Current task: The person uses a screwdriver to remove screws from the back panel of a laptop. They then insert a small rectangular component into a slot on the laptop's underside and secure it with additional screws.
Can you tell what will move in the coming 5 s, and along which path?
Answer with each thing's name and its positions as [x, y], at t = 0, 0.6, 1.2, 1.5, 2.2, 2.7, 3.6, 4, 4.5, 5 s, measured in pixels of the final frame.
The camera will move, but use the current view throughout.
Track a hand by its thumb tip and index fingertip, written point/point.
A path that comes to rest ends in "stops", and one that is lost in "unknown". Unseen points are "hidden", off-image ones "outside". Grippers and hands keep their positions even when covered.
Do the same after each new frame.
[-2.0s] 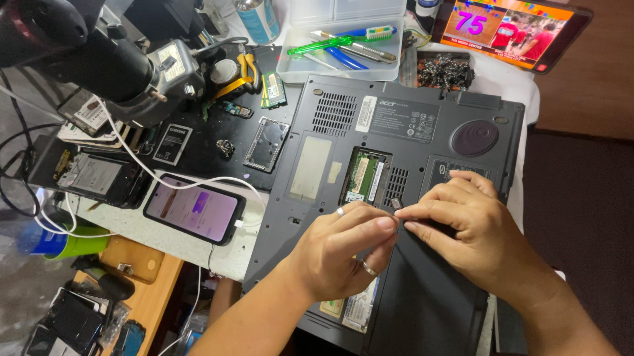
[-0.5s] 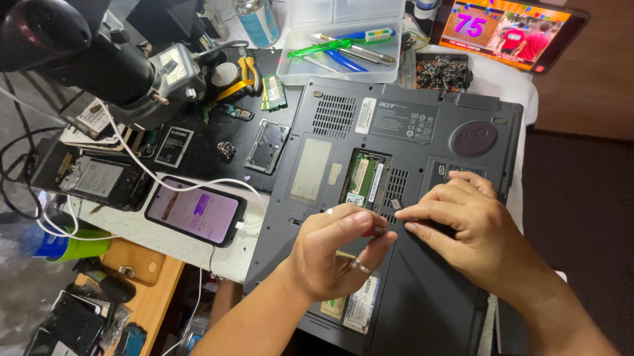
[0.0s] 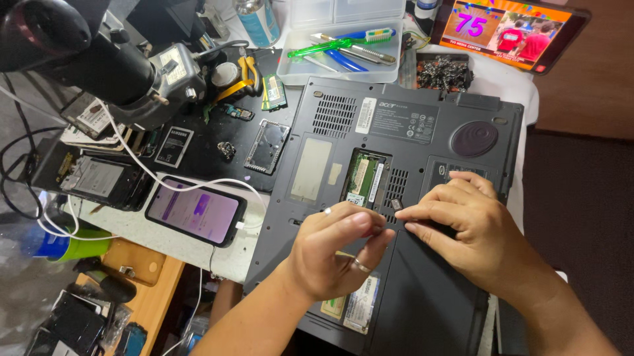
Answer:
silver precision screwdriver with red cap: [374, 226] [384, 224] [393, 224] [381, 226] [367, 225] [356, 213] [342, 184] [344, 183] [347, 184] [332, 182]
left hand: [388, 233]/[370, 208] [392, 233]/[378, 207] [393, 238]/[389, 209] [390, 234]/[374, 210] [385, 233]/[361, 206] [378, 213]/[331, 205] [354, 179]/[320, 169] [354, 177]/[319, 167] [355, 185]/[324, 165] [349, 186]/[319, 158]
right hand: [413, 230]/[405, 218] [412, 230]/[404, 218] [413, 228]/[405, 218] [413, 230]/[404, 218] [403, 212]/[398, 194] [402, 219]/[404, 201] stops

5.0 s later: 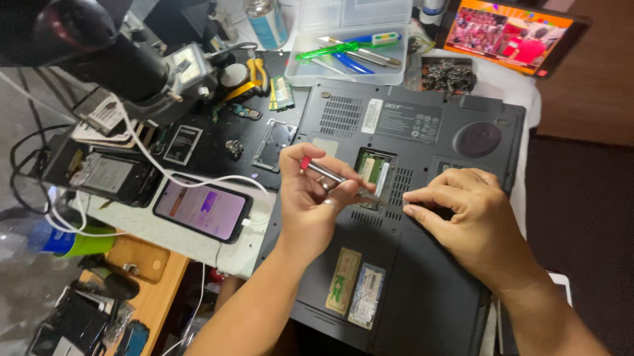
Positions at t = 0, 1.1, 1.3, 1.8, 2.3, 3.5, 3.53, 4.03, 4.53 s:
silver precision screwdriver with red cap: [339, 180] [353, 192] [354, 193] [354, 192] [353, 191] [341, 179] [341, 179] [243, 171] [209, 255]
left hand: [355, 184]/[326, 156] [363, 192]/[342, 157] [363, 191]/[342, 157] [363, 192]/[342, 157] [363, 192]/[342, 158] [351, 178]/[326, 148] [349, 178]/[325, 147] [246, 168]/[204, 145] [223, 254]/[176, 233]
right hand: [409, 213]/[411, 200] [410, 213]/[413, 200] [410, 213]/[413, 200] [410, 213]/[412, 200] [411, 214]/[412, 200] [407, 225]/[407, 201] [404, 229]/[405, 203] [399, 195]/[400, 185] [289, 137]/[285, 136]

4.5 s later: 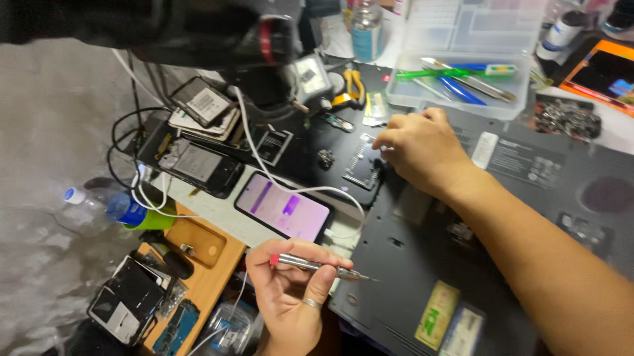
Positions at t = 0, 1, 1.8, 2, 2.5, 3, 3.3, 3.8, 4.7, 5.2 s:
silver precision screwdriver with red cap: [317, 267] [371, 287] [463, 280] [477, 280] [418, 239] [416, 238] [436, 238] [437, 238] hidden hidden
small rectangular metal piece: [523, 249] [523, 249] [523, 249] [523, 249] [522, 247] [471, 263] [466, 258] stops
left hand: [329, 267]/[289, 240] [380, 285]/[340, 252] [469, 288]/[454, 285] [478, 293]/[475, 296] [426, 248]/[422, 241] [416, 242]/[412, 233] [412, 247]/[437, 233] [413, 246]/[434, 234] [408, 250]/[436, 237] [410, 246]/[440, 237]

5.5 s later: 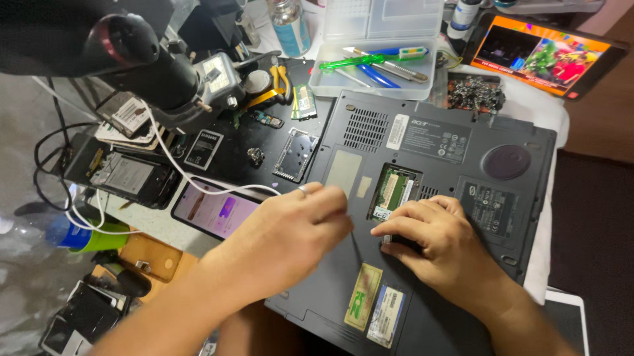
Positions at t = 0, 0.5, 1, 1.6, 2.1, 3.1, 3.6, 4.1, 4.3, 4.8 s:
silver precision screwdriver with red cap: hidden hidden hidden hidden hidden [353, 225] [337, 202] [334, 220] [331, 221] [325, 223]
left hand: [328, 242]/[340, 232] [322, 258]/[323, 243] [349, 257]/[341, 246] [348, 249]/[365, 228] [338, 236]/[346, 217] [359, 225]/[358, 208] [342, 200]/[330, 184] [340, 224]/[327, 206] [348, 221]/[331, 204] [342, 229]/[321, 201]

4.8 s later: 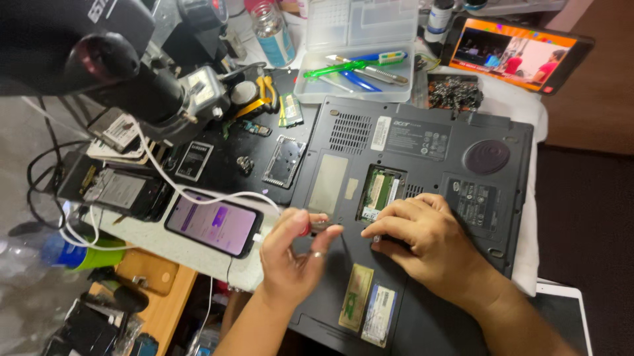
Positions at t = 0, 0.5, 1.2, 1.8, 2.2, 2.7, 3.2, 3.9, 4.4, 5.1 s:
silver precision screwdriver with red cap: [313, 225] [313, 224] [303, 217] [306, 217] [309, 217] [308, 220] [308, 218] [306, 225] [267, 228] [158, 269]
left hand: [331, 231]/[307, 204] [329, 228]/[298, 207] [324, 222]/[276, 202] [327, 222]/[281, 204] [329, 222]/[289, 203] [329, 224]/[286, 203] [329, 222]/[291, 198] [331, 227]/[286, 209] [301, 223]/[223, 221] [191, 262]/[101, 261]
right hand: [377, 250]/[371, 237] [377, 250]/[370, 237] [377, 250]/[371, 237] [378, 250]/[370, 236] [378, 250]/[371, 237] [377, 251]/[370, 236] [374, 253]/[369, 235] [341, 241]/[333, 219] [357, 223]/[355, 215] [289, 150]/[281, 152]

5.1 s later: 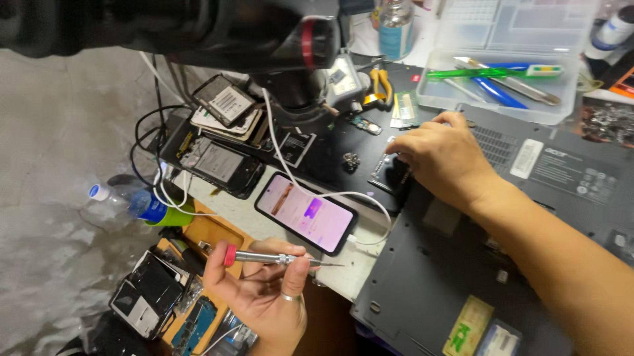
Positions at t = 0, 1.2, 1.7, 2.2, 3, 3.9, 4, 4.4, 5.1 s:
silver precision screwdriver with red cap: [275, 258] [281, 260] [356, 245] [357, 247] [324, 295] [377, 307] [395, 309] [457, 345] outside
small rectangular metal piece: [502, 276] [502, 276] [502, 276] [502, 276] hidden outside outside outside outside
left hand: [305, 257]/[226, 239] [309, 263]/[239, 239] [379, 260]/[334, 213] [377, 258]/[329, 221] [338, 295]/[283, 288] [394, 301]/[372, 296] [412, 308]/[376, 294] [456, 346]/outside outside
right hand: [402, 155]/[392, 155] [410, 141]/[400, 132] outside outside [529, 298]/[522, 278] outside outside outside outside

